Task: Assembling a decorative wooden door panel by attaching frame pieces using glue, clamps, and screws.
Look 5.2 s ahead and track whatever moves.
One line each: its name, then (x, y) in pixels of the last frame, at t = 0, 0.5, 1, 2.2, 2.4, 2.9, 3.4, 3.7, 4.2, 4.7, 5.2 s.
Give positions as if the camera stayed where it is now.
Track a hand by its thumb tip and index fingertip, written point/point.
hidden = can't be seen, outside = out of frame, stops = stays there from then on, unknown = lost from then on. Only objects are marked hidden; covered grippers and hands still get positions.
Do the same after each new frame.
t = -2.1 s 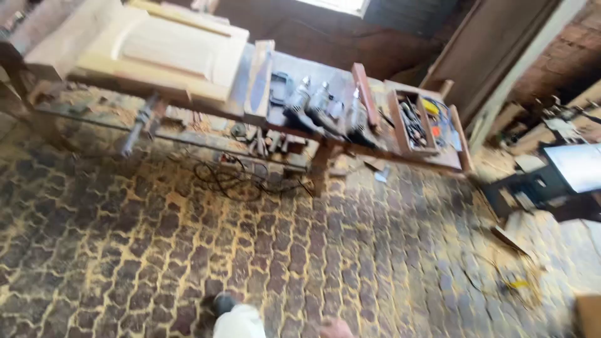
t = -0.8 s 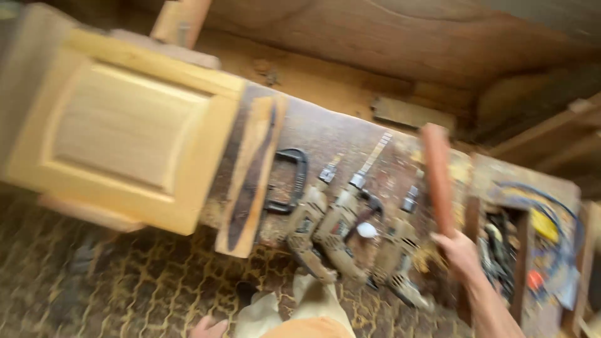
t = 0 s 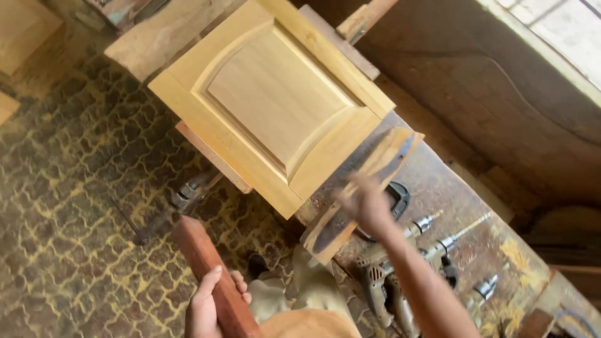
reddish hardwood bar: (218, 282) (225, 277) (302, 238) (87, 55) (61, 74) (80, 24) (121, 76) outside outside outside (444, 26)
left hand: (221, 267)/(227, 264) (218, 286)/(226, 294) (273, 255)/(281, 262) (155, 148)/(166, 161) (129, 162)/(141, 175) (150, 136)/(166, 149) (124, 139)/(132, 143) outside outside outside (396, 32)/(399, 33)
right hand: (335, 196)/(340, 184) (366, 117)/(384, 107) (370, 132)/(382, 122) (283, 55)/(300, 31) (271, 43)/(290, 22) (267, 46)/(293, 47) (280, 72)/(294, 50) (262, 94)/(282, 77) (268, 92)/(289, 79) (283, 114)/(307, 100) (321, 161)/(319, 174)

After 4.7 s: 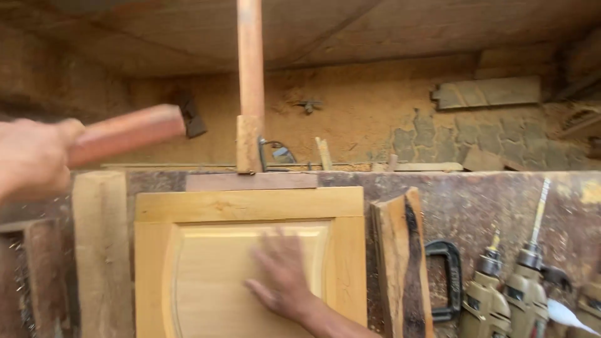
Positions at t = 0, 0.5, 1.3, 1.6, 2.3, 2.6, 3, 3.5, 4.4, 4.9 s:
reddish hardwood bar: (117, 136) (304, 50) (220, 198) (163, 262) (331, 225) (340, 228) (326, 194) (278, 258) outside outside
left hand: (62, 166)/(78, 144) (260, 90)/(261, 76) (256, 202)/(269, 191) (233, 258)/(253, 238) (390, 258)/(396, 246) (361, 253)/(371, 254) (345, 223)/(353, 215) (291, 271)/(297, 253) outside/(72, 301) outside
right hand: (252, 286)/(255, 246) (330, 274)/(336, 264) (341, 270)/(364, 244) (359, 257)/(384, 231) (323, 336)/(321, 312) outside/(322, 319) outside/(328, 315) (340, 320)/(340, 296) (331, 254)/(338, 245) (344, 244)/(350, 233)

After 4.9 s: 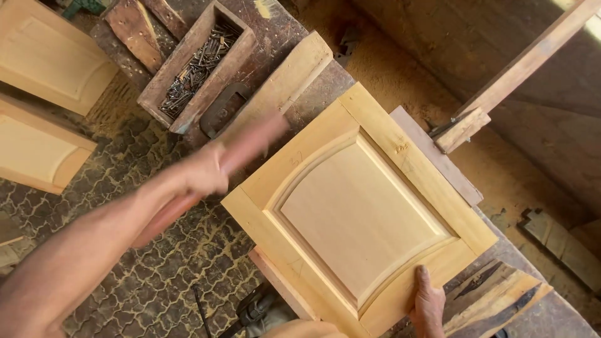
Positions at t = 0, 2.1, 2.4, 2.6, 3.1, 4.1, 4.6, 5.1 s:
long bar clamp with crank: (254, 310) (254, 310) (254, 310) (254, 310) (254, 310) (260, 331) (280, 314) (293, 304)
left hand: (224, 184)/(220, 145) outside outside (230, 317)/(239, 321) (228, 288)/(238, 296) (161, 320)/(187, 325) unknown

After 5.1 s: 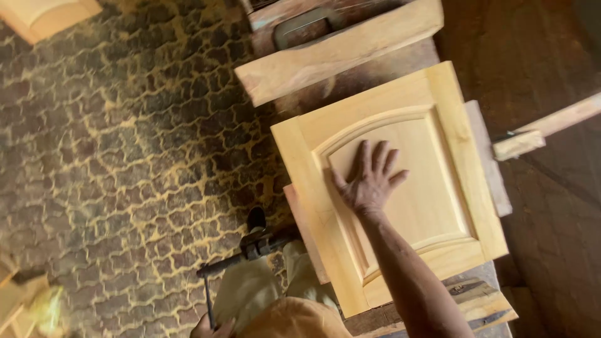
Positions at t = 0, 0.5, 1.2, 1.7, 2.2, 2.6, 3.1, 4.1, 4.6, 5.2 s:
plank with dark streak: (474, 305) (474, 305) (474, 305) (426, 330) (433, 320) (446, 305) (452, 298) (470, 314) (451, 325) (449, 329)
long bar clamp with crank: (255, 246) (262, 266) (259, 236) (262, 237) (261, 240) (273, 245) (268, 241) (266, 246) (271, 254) (275, 252)
left hand: (229, 323)/(224, 312) (233, 269)/(231, 270) (236, 249)/(230, 227) (251, 257)/(250, 235) (242, 252)/(247, 236) (252, 255)/(257, 239) (247, 249)/(252, 233) (246, 250)/(251, 232) (253, 256)/(255, 239) (257, 251)/(262, 230)
right hand: (333, 171)/(371, 142) (332, 172)/(372, 138) (397, 300)/(426, 300) (401, 334)/outside (398, 316)/(422, 329) (404, 301)/(425, 307) (395, 299)/(406, 291) (397, 298)/(413, 299) (392, 313)/(397, 301) outside/(311, 336)

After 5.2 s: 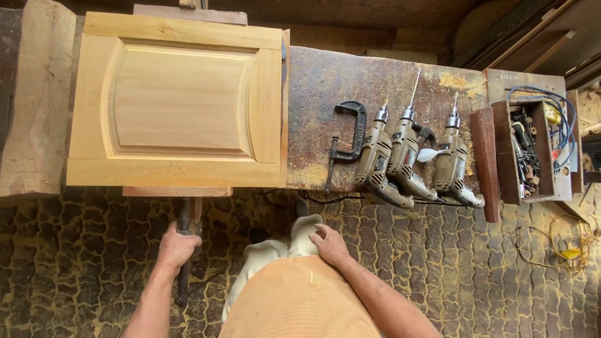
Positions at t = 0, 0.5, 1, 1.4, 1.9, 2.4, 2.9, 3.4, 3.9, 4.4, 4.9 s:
thick pale wooden beam: (38, 99) (38, 99) (38, 99) (38, 99) (38, 99) (38, 99) (38, 99) (38, 99) (89, 147) (78, 152) (82, 159)
black C-clamp: (351, 134) (351, 134) (351, 134) (351, 134) (356, 143) (343, 181) (354, 147) hidden hidden hidden hidden
long bar clamp with crank: (187, 225) (178, 234) (186, 240) (195, 257) stops
left hand: (197, 241)/(187, 231) (194, 249)/(173, 246) (200, 260)/(179, 261) (259, 271)/(241, 271) (271, 326)/(254, 330) (287, 282)/(271, 279) (283, 307)/(266, 306) (135, 294)/(138, 306) (55, 234)/(82, 236) (82, 234)/(100, 227) (102, 237)/(116, 231)
right hand: (312, 236)/(319, 226) (326, 235)/(326, 222) (316, 201)/(313, 189) (345, 159)/(347, 147) (356, 113)/(361, 97) (332, 157)/(329, 153) (347, 116)/(348, 115) (313, 98)/(315, 87) (171, 101)/(167, 90) (121, 168)/(109, 155) (115, 179)/(113, 160)

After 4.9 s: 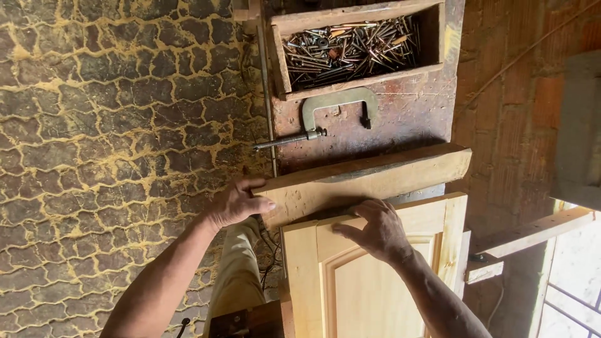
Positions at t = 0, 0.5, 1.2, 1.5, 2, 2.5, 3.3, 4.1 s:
thick pale wooden beam: (362, 184) (365, 182) (372, 182) (380, 183) (378, 197) (383, 196) (370, 192) (381, 176)
left hand: (269, 207)/(269, 198) (280, 195)/(283, 195) (319, 184)/(303, 188) (303, 180)/(298, 187) (291, 204)/(290, 191) (295, 191)/(290, 195) (278, 181)/(277, 175) (318, 129)/(323, 118)
right hand: (337, 230)/(356, 215) (336, 221)/(353, 206) (335, 218)/(351, 203) (349, 217)/(363, 206) (454, 183)/(465, 187) (463, 192)/(460, 193) (453, 187)/(458, 178) (467, 167)/(487, 169)

